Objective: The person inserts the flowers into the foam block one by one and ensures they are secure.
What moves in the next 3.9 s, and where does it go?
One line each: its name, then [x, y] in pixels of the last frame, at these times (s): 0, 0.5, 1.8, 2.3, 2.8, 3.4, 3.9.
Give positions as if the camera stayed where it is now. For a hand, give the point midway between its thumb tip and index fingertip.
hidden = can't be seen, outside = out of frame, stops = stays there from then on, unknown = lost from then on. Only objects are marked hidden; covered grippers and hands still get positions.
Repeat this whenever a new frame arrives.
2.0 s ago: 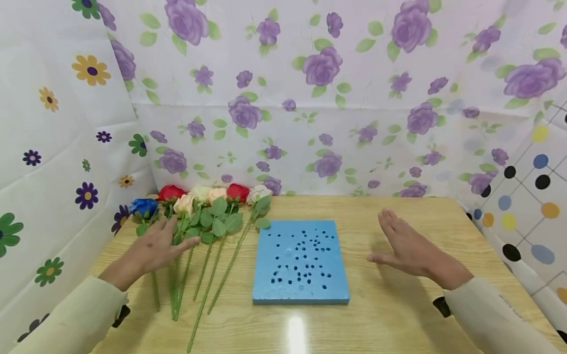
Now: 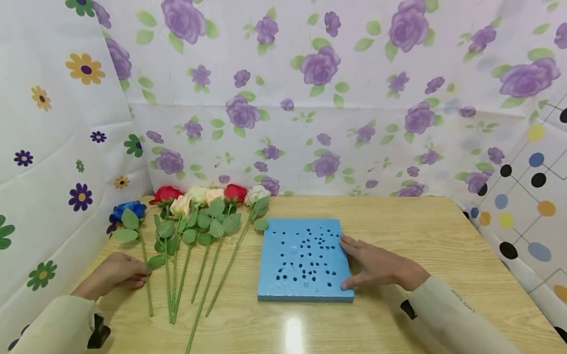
blue artificial rose: [141, 240] [141, 227] [204, 167] [231, 158] [257, 150] [280, 148] [297, 145]
left hand: [151, 270] [147, 250] [208, 205] [231, 199] [253, 195] [276, 193] [292, 192]

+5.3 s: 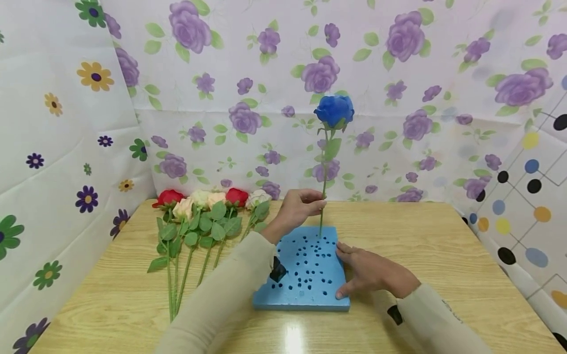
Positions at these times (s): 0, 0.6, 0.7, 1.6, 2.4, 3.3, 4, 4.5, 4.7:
blue artificial rose: [329, 152] [338, 159] [338, 160] [353, 168] [353, 171] [344, 172] [348, 171] [359, 175] [363, 176]
left hand: [322, 200] [329, 204] [330, 205] [334, 209] [334, 214] [331, 216] [334, 215] [338, 216] [340, 215]

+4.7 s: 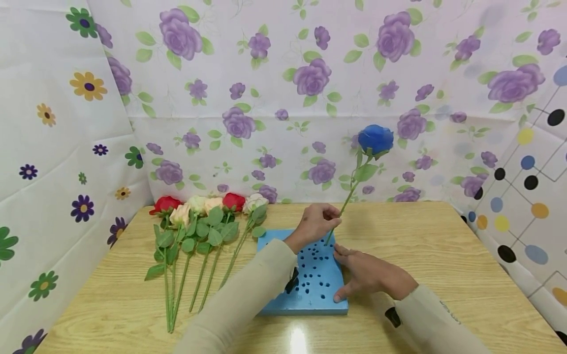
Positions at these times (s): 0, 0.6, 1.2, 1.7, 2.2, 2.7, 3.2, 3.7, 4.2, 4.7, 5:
left hand: [336, 217] [328, 216] [310, 218] [271, 222] [237, 227] [211, 238] [194, 244] [186, 248] [173, 253] [164, 265] [167, 268]

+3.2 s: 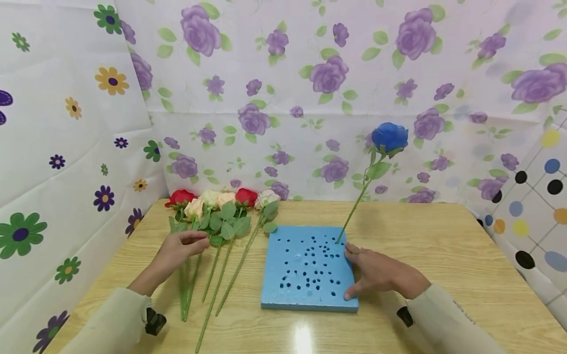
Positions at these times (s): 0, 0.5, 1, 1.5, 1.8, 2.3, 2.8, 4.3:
red artificial rose: [179, 226] [179, 226] [179, 226] [179, 226] [181, 240] [180, 238] [175, 220] [238, 177]
left hand: [207, 236] [200, 240] [187, 245] [178, 256] [182, 259] [177, 257] [176, 240] [236, 212]

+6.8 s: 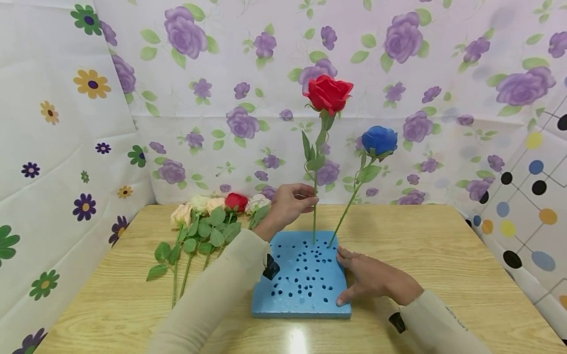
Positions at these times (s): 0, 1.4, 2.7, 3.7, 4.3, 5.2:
red artificial rose: [317, 155] [327, 167] [327, 167] [332, 168] [329, 165] [327, 164]
left hand: [314, 197] [319, 210] [319, 210] [322, 211] [321, 208] [301, 213]

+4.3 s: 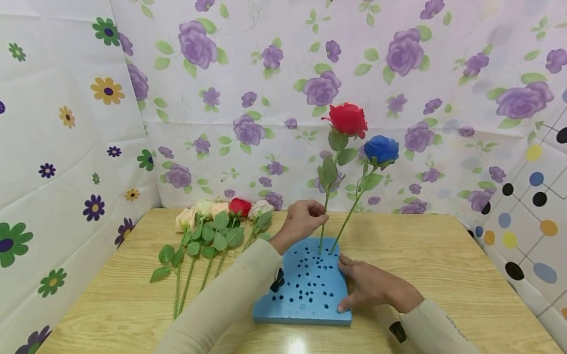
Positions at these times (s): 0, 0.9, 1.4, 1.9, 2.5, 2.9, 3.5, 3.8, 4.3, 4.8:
left hand: [323, 215] [303, 219] [273, 218] [255, 222] [246, 233] [242, 236] [226, 245] [213, 252] [188, 262] [176, 271]

